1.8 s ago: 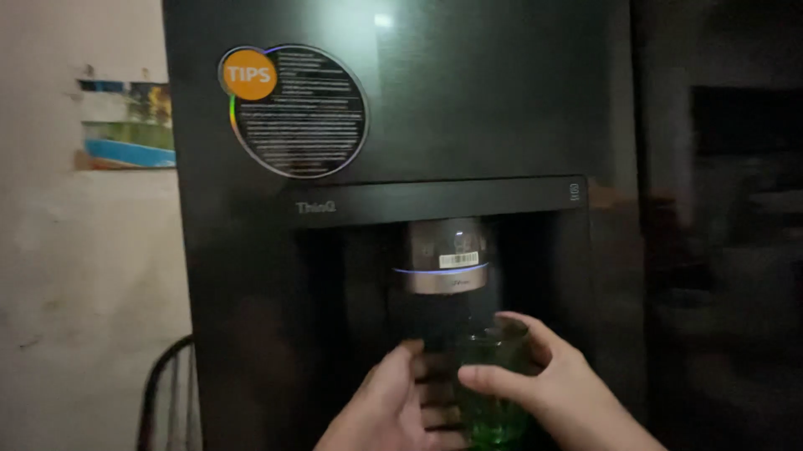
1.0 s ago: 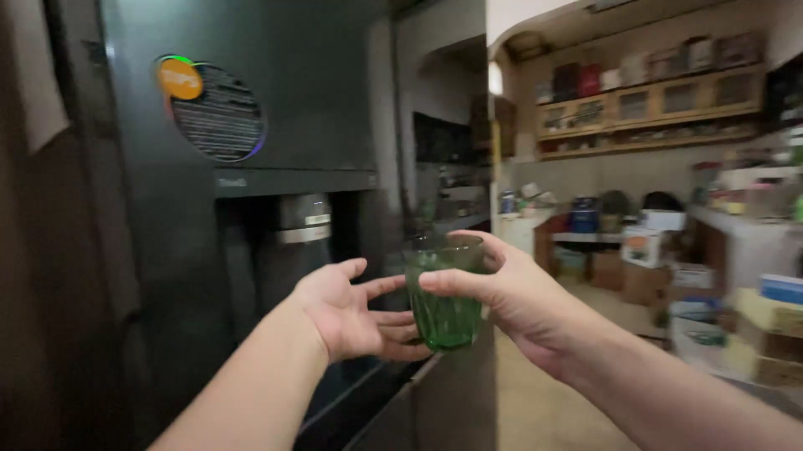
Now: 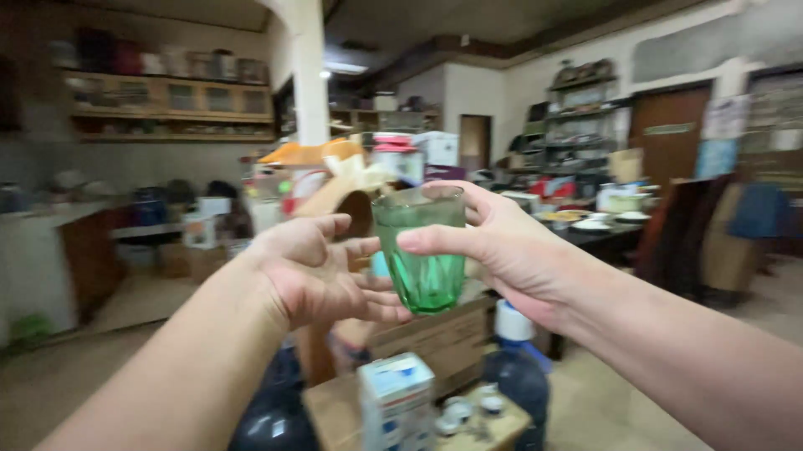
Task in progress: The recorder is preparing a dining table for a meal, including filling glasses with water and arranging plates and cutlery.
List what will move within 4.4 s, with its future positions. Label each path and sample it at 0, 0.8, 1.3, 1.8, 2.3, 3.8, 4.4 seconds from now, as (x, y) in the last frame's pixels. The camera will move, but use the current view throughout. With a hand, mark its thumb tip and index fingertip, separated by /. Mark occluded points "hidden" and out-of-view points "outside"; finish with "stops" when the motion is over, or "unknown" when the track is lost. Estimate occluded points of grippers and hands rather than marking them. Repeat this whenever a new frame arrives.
green drinking glass: (423, 251) (611, 188) (687, 173) (747, 155) (768, 145) (677, 147) (632, 159)
left hand: (350, 221)/(405, 242) (557, 165)/(599, 182) (639, 152)/(679, 163) (700, 142)/(743, 151) (713, 142)/(754, 149) (650, 152)/(666, 153) (606, 173)/(616, 176)
right hand: (411, 241)/(413, 196) (607, 175)/(611, 147) (687, 161)/(692, 143) (746, 141)/(747, 128) (765, 131)/(768, 120) (677, 142)/(668, 136) (630, 156)/(623, 149)

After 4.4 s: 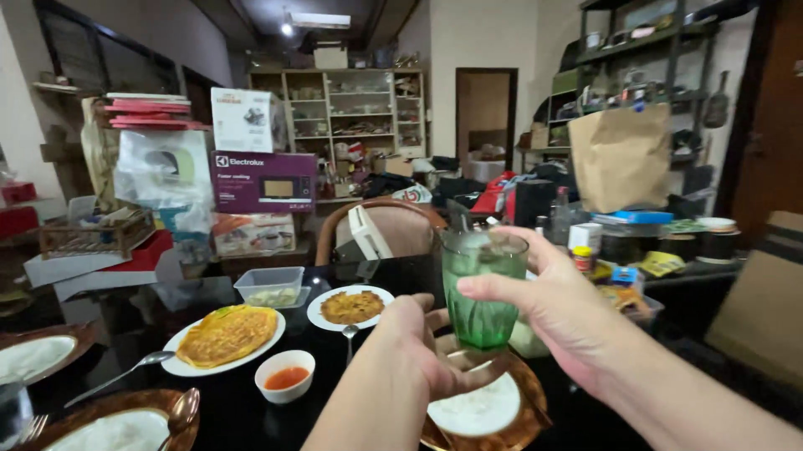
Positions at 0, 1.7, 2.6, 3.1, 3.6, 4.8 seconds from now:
green drinking glass: (484, 289) (402, 357) (393, 371) (373, 378) (370, 379) (351, 335)
silver serving spoon: (350, 341) (365, 388) (359, 392) (339, 385) (339, 373) (321, 349)
brown-rimmed plate of rice with cutlery: (479, 402) (479, 402) (479, 402) (479, 402) (479, 402) (463, 426)
left hand: (432, 300)/(472, 307) (374, 435)/(372, 435) (373, 426)/(357, 421) (328, 414)/(331, 413) (328, 404)/(332, 402) outside
right hand: (462, 287)/(472, 234) (392, 391)/(404, 340) (385, 405)/(396, 351) (370, 419)/(376, 359) (376, 420)/(383, 340) (551, 409)/(546, 414)

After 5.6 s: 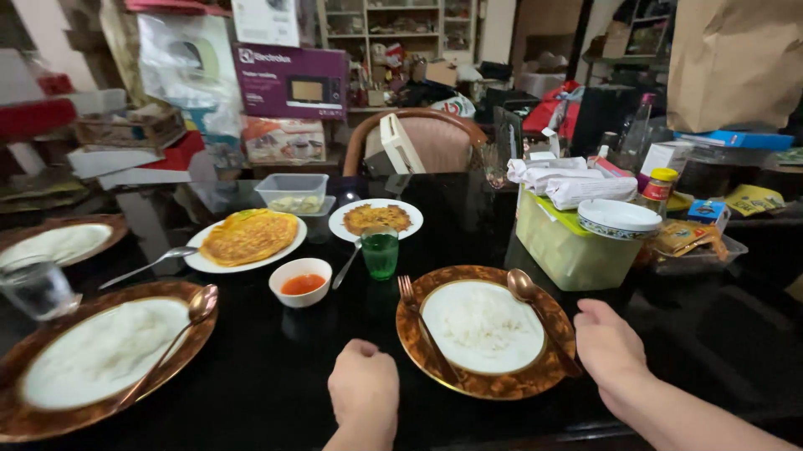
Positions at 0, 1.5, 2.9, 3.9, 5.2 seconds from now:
dark wooden high-back chair: hidden (663, 360) (595, 357) (518, 363) (690, 358)
dark wooden high-back chair: hidden outside outside outside (127, 444)
left hand: (377, 360)/(377, 354) (441, 167)/(408, 195) (283, 184)/(304, 208) (207, 212)/(224, 220) outside
right hand: (584, 315)/(583, 305) outside outside (731, 160)/(711, 178) (329, 161)/(340, 165)

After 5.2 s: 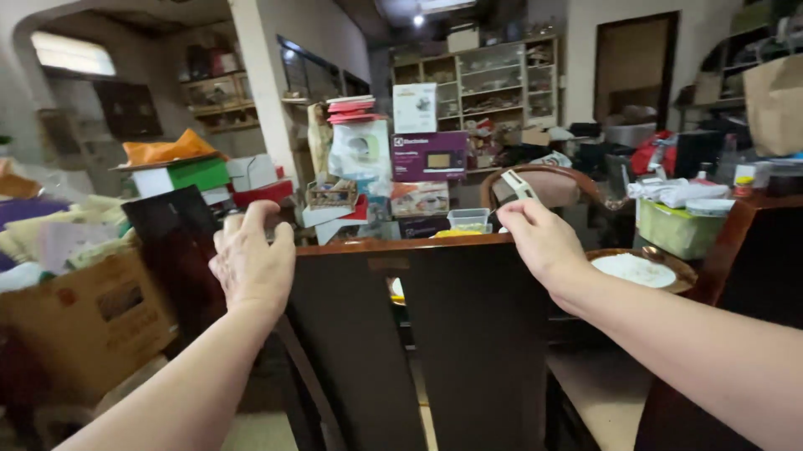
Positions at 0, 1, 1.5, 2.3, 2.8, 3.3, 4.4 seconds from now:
dark wooden high-back chair: (414, 345) (412, 329) (392, 312) (339, 273) hidden hidden hidden
left hand: (288, 227)/(280, 215) (285, 234)/(278, 244) (271, 225)/(264, 232) (508, 199)/(501, 172) outside outside outside
right hand: (507, 214)/(505, 216) (555, 222)/(553, 227) (520, 220)/(519, 226) (610, 197)/(603, 199) outside unknown

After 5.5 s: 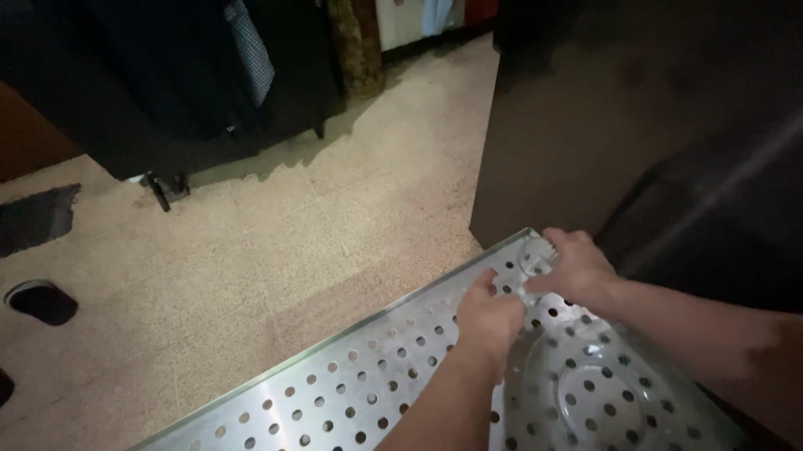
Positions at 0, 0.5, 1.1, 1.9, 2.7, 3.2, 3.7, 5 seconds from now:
clear drinking glass: (537, 263) (614, 289) (753, 50) (588, 21) hidden hidden hidden hidden
left hand: (511, 303)/(491, 270) (504, 327)/(493, 300) (542, 139)/(578, 164) (731, 86)/(757, 149) unknown
right hand: (529, 288)/(548, 228) (554, 295)/(600, 217) (622, 145)/(739, 19) (670, 24)/outside unknown

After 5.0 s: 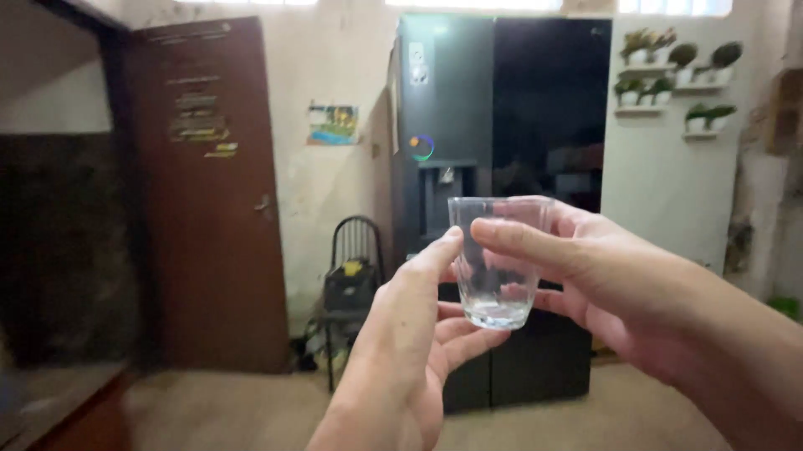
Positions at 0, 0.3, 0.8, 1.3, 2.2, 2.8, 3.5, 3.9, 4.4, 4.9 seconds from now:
clear drinking glass: (497, 263) (480, 236) (475, 231) (465, 229) (457, 235) (454, 241) (455, 241) (456, 240) stops
left hand: (449, 228)/(476, 262) (443, 211)/(466, 235) (449, 211)/(468, 227) (440, 217)/(452, 236) (438, 211)/(443, 208) stops
right hand: (494, 228)/(491, 223) (472, 214)/(480, 211) (470, 212)/(476, 212) (457, 216)/(468, 214) (451, 224)/(460, 220) (448, 232)/(456, 231) (450, 231)/(459, 229) (450, 230)/(460, 228) (453, 226)/(461, 226) (455, 225)/(465, 224)

